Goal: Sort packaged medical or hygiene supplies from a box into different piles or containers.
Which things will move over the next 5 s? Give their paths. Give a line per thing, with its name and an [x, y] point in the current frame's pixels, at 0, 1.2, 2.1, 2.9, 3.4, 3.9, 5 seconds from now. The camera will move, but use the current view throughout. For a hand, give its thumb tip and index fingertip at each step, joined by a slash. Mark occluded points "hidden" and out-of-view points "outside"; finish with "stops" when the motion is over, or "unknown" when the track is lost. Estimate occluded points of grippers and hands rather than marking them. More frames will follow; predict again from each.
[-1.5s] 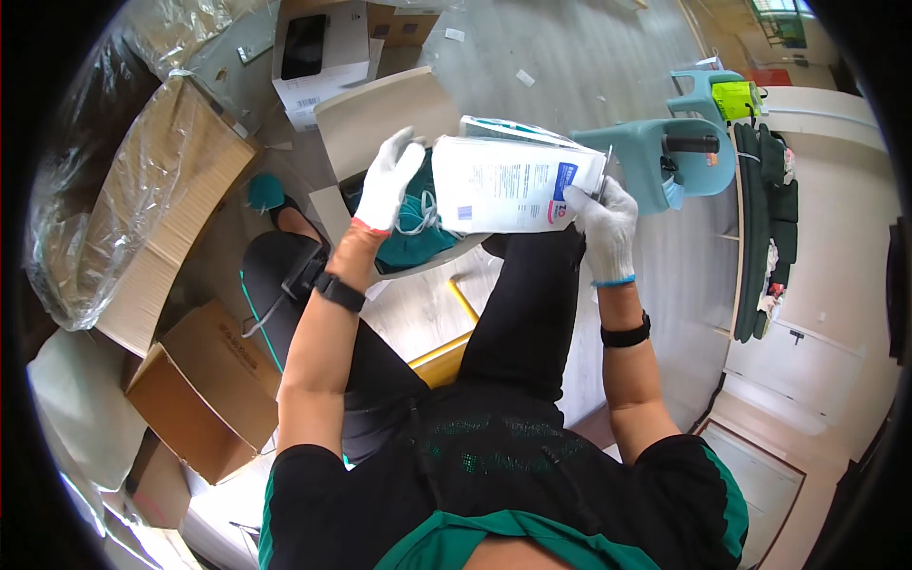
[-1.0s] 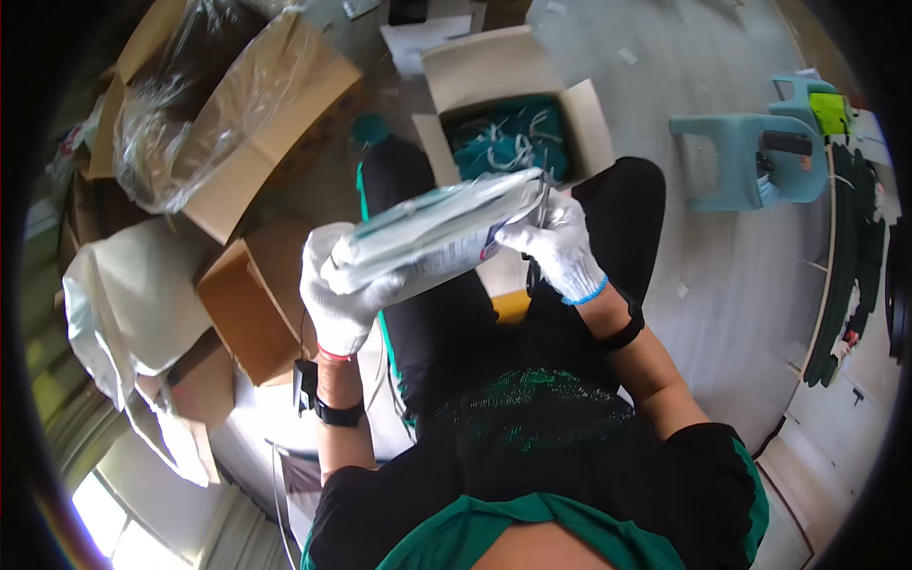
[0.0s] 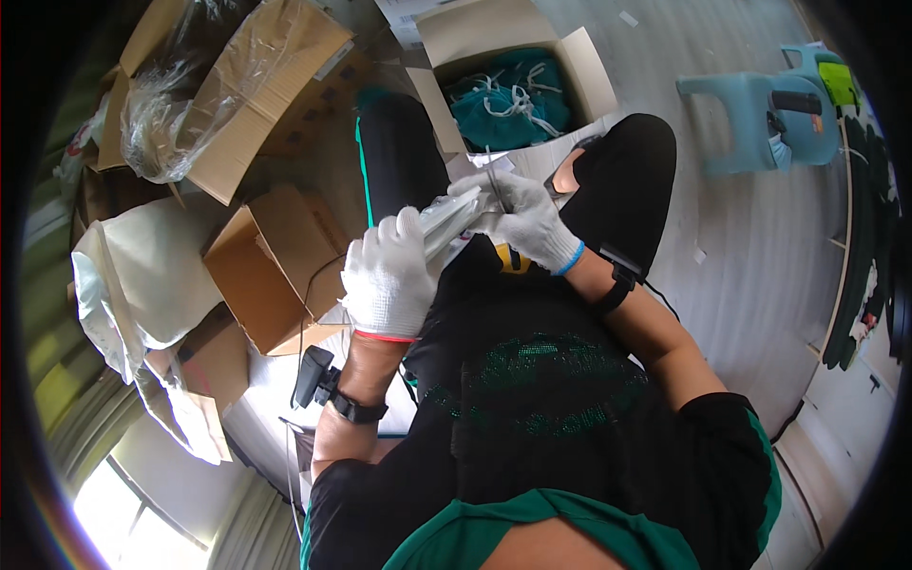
stack of white plastic mask packets: [439, 228] [418, 230] [430, 234] [440, 225] [452, 249] [455, 246] [421, 258]
black-handled scissors: [502, 199] [464, 189] [481, 224] [548, 269] [528, 274] [532, 279] [544, 137]
left hand: [438, 249]/[414, 215] [418, 255]/[395, 230] [427, 257]/[399, 251] [430, 253]/[408, 228] [472, 268]/[470, 257] [474, 274]/[473, 263] [417, 252]/[404, 243]
right hand: [467, 223]/[462, 198] [468, 220]/[473, 209] [514, 214]/[464, 200] [548, 278]/[531, 283] [539, 302]/[541, 304] [539, 301]/[527, 294] [549, 181]/[568, 152]

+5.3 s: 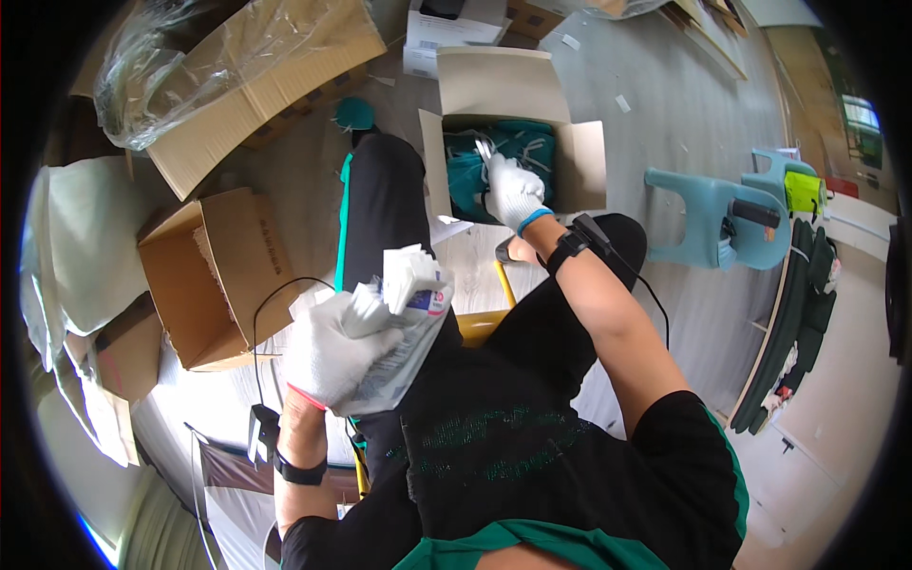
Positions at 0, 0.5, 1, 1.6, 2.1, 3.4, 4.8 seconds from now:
stack of white plastic mask packets: [399, 325] [396, 324] [390, 344] [433, 385] [429, 358] [388, 332] [399, 328]
left hand: [392, 337]/[374, 316] [397, 326]/[371, 316] [394, 328]/[369, 313] [441, 358]/[423, 358] [450, 353]/[432, 364] [370, 270]/[369, 255] [397, 256]/[383, 279]
right hand: [485, 198]/[499, 174] [485, 186]/[484, 182] [419, 318]/[413, 280] [424, 326]/[440, 320] [417, 297]/[426, 289] [396, 253]/[399, 239] [453, 427]/[454, 433]

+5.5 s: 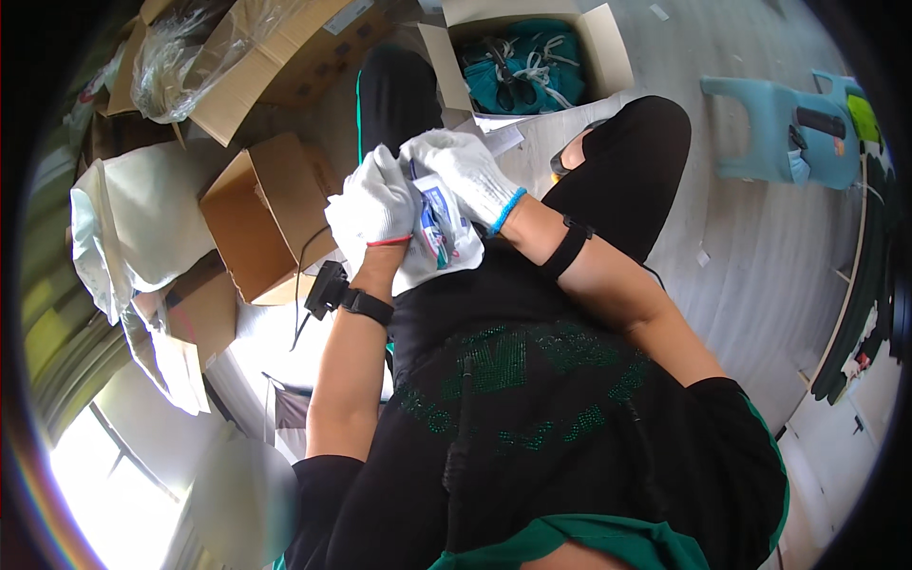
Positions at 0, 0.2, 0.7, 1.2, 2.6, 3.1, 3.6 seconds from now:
stack of white plastic mask packets: [430, 228] [433, 243] [409, 231] [394, 127] [553, 73] [564, 67] [562, 63]
left hand: [390, 147]/[391, 161] [394, 147]/[394, 166] [356, 164]/[348, 170] [342, 96]/[354, 105] [532, 49]/[530, 60] [542, 36]/[529, 40] [515, 28]/[512, 31]
right hand: [415, 151]/[407, 158] [425, 161]/[420, 174] [482, 299]/[494, 303] [422, 269]/[448, 182] [558, 100]/[588, 86] [602, 100]/[605, 89] [610, 102]/[613, 99]

